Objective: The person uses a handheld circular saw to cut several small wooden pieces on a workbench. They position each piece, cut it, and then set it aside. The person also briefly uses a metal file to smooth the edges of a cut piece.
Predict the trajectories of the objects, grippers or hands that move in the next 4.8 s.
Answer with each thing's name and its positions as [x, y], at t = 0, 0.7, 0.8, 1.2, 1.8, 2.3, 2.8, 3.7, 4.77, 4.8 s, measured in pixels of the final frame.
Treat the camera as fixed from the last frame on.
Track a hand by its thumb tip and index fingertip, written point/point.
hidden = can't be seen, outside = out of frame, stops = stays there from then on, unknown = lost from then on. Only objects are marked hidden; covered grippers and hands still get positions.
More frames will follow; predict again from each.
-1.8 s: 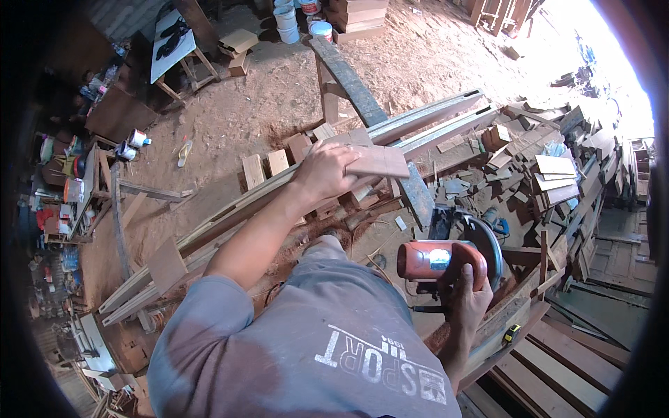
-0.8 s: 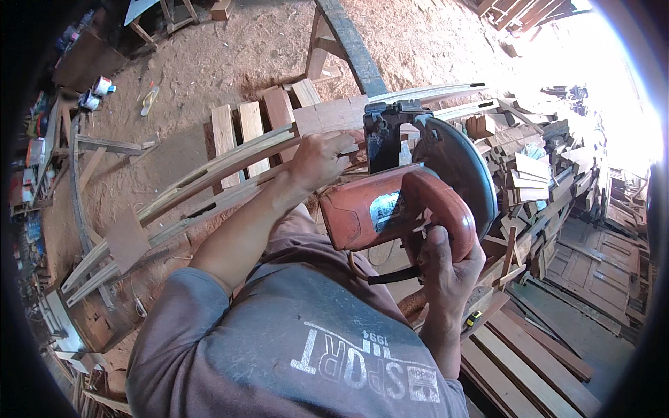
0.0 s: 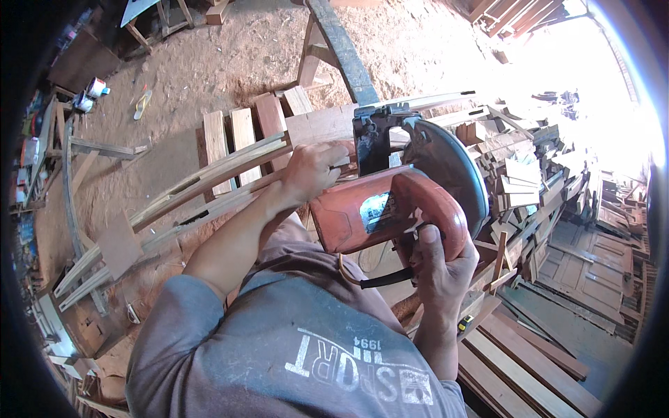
red circular saw: [406, 193] [434, 206] [436, 222] [432, 263] [409, 260] [408, 256] [408, 273] [446, 264] [417, 220] [416, 218]
small rectangular wooden panel: [345, 159] [353, 135] [357, 129] [359, 141] [198, 187] [183, 212] stops
small rectangular wooden panel: [320, 127] [320, 127] [320, 127] [320, 127] [320, 127] [320, 127] [342, 138] [379, 155] [363, 169] [362, 168]
left hand: [335, 166]/[348, 152] [346, 135]/[339, 125] [343, 123]/[336, 118] [337, 120]/[335, 116] [168, 167]/[161, 168] [302, 165]/[284, 114] [320, 160]/[327, 132] [355, 161]/[358, 144] [356, 172]/[368, 156] [357, 171]/[368, 156]
right hand: [422, 227]/[428, 211] [464, 246]/[458, 226] [462, 254]/[459, 235] [443, 268]/[439, 261] [409, 260]/[408, 260] [404, 255]/[410, 254] [408, 271]/[412, 272] [456, 281]/[456, 270] [432, 261]/[434, 246] [429, 258]/[432, 244]

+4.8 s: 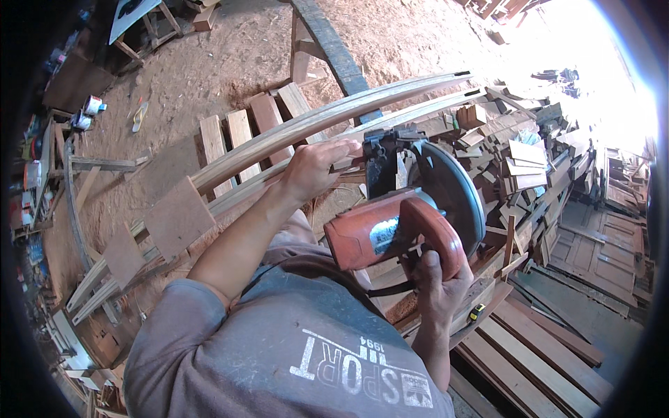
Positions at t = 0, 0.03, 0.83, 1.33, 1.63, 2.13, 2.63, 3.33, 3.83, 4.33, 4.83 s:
red circular saw: [410, 209] [408, 207] [403, 204] [404, 212] [403, 208] [405, 207] [403, 202] [402, 190] [398, 182] [420, 229] [439, 253]
small rectangular wooden panel: [350, 160] [349, 160] [350, 158] [352, 164] [352, 161] [352, 161] [353, 162] [353, 163] [349, 160] [358, 130] [350, 113]
left hand: [346, 164]/[357, 147] [347, 163]/[357, 147] [341, 166]/[350, 158] [353, 176]/[346, 167] [339, 174]/[348, 164] [342, 173]/[345, 168] [340, 172]/[345, 167] [344, 181]/[351, 166] [344, 182]/[351, 171] [348, 139]/[343, 119] [326, 88]/[318, 86]
right hand: [427, 253]/[431, 236] [423, 250]/[428, 234] [429, 238]/[433, 223] [424, 248]/[432, 229] [429, 244]/[429, 231] [423, 245]/[432, 225] [430, 238]/[431, 224] [432, 226]/[431, 213] [426, 210]/[425, 201] [437, 260]/[440, 240] [456, 275]/[453, 256]

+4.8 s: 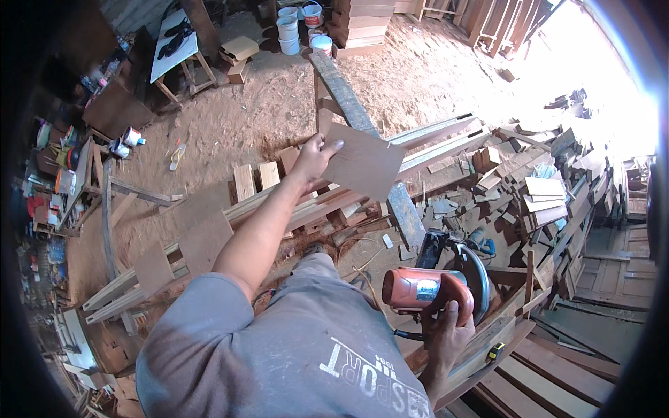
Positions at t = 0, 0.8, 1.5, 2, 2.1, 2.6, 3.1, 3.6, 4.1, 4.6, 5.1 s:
red circular saw: [441, 280] [439, 285] [439, 258] [402, 228] [401, 225] [392, 212] [396, 212] [402, 210] [413, 199] [441, 270] [420, 288]
small rectangular wooden panel: [363, 162] [359, 181] [381, 177] [361, 190] [361, 188] [359, 183] [359, 186] [362, 191] [358, 181] [354, 171] [342, 182]
left hand: [340, 140]/[335, 139] [358, 220]/[368, 189] [364, 187]/[366, 171] [359, 196]/[364, 182] [362, 194]/[365, 181] [352, 190]/[356, 175] [356, 193]/[358, 177] [354, 204]/[365, 188] [364, 215]/[371, 199] [333, 161]/[327, 148] [247, 177]/[219, 163]
right hand: [456, 299]/[456, 284] [452, 297]/[449, 287] [456, 286]/[457, 272] [417, 250]/[424, 240] [419, 245]/[425, 235] [418, 225]/[418, 228] [416, 231]/[422, 224] [422, 231]/[428, 220] [444, 207]/[438, 219] [457, 277]/[453, 271] [424, 283]/[421, 288]

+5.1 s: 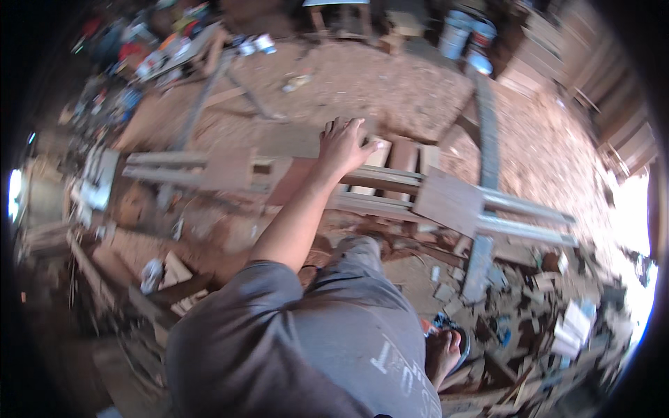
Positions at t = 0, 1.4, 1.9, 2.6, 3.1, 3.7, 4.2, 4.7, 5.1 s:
red circular saw: [444, 334] [444, 338] [460, 355] [495, 277] [500, 263] [504, 262] [509, 258] [506, 296] [476, 340]
small rectangular wooden panel: [227, 169] [255, 125] [495, 212] [471, 214] [472, 217] [473, 216] [469, 220] [484, 200] [461, 212]
left hand: [378, 148]/[358, 118] [242, 115]/[235, 108] [476, 204]/[478, 194] [468, 219]/[477, 207] [471, 219]/[476, 209] [461, 218]/[478, 210] [460, 235]/[476, 226] [471, 197]/[469, 190] [457, 263]/[454, 274]
right hand: [450, 333]/[444, 335] [448, 331]/[443, 331] [473, 360]/[470, 355] [493, 306]/[501, 300] [505, 291]/[510, 286] [510, 289]/[512, 284] [519, 281]/[519, 278] [512, 332]/[516, 319] [485, 355]/[482, 347]

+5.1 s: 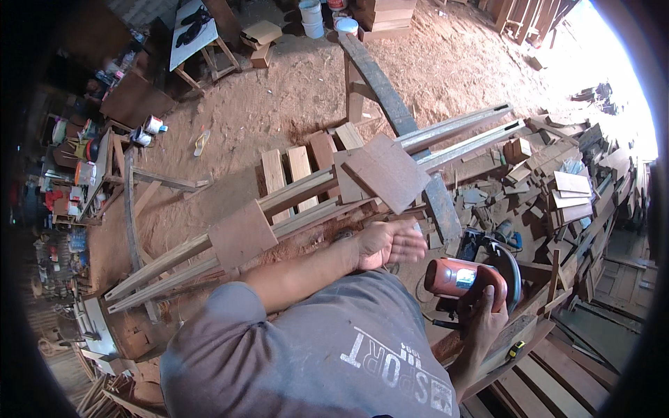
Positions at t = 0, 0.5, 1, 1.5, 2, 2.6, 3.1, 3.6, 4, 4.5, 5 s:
red circular saw: [477, 276] [472, 288] [472, 275] [458, 226] [446, 226] [449, 237] [447, 228] [445, 204] [444, 197] [481, 293] [430, 283]
small rectangular wooden panel: [387, 172] [396, 178] [419, 165] [398, 171] [395, 183] [398, 187] [396, 186] [393, 179] [381, 173] [393, 157] [396, 155]
left hand: [411, 220]/[418, 230] [372, 202]/[399, 158] [386, 176]/[391, 159] [395, 167]/[390, 153] [389, 189]/[400, 177] [387, 200]/[403, 185] [387, 194]/[402, 177] [381, 195]/[396, 179] [406, 195]/[417, 174] [367, 213]/[381, 174] [372, 156]/[368, 132]
right hand: [493, 284]/[487, 278] [490, 293]/[484, 286] [486, 285]/[484, 276] [476, 258]/[475, 248] [459, 251]/[467, 238] [454, 267]/[465, 251] [459, 255]/[469, 236] [456, 230]/[462, 215] [471, 225]/[473, 209] [496, 296]/[493, 290] [440, 269]/[439, 275]

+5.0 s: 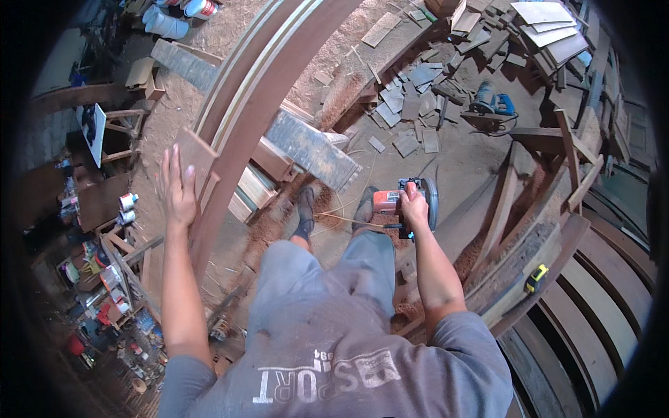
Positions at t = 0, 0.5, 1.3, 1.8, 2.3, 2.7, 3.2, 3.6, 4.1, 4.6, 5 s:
red circular saw: [408, 205] [426, 191] [408, 164] [408, 164] [408, 164] [408, 164] hidden hidden hidden hidden hidden
left hand: [190, 168]/[176, 146] [174, 178]/[162, 156] [215, 156]/[188, 126] [223, 149]/[225, 122] [241, 155]/[240, 145] [338, 350]/[346, 346] [288, 366]/[298, 364] [302, 376]/[313, 374] [300, 354]/[311, 351] [258, 371]/[264, 370] [238, 378]/[242, 376]
right hand: [402, 191]/[410, 195] [410, 182]/[418, 179] [339, 268]/[350, 260] [335, 306]/[349, 291] [297, 342]/[302, 328] [265, 405]/[275, 392] [255, 360]/[264, 352] [270, 342]/[273, 336] [262, 366]/[266, 360] [222, 370]/[222, 363] [194, 384]/[193, 380]

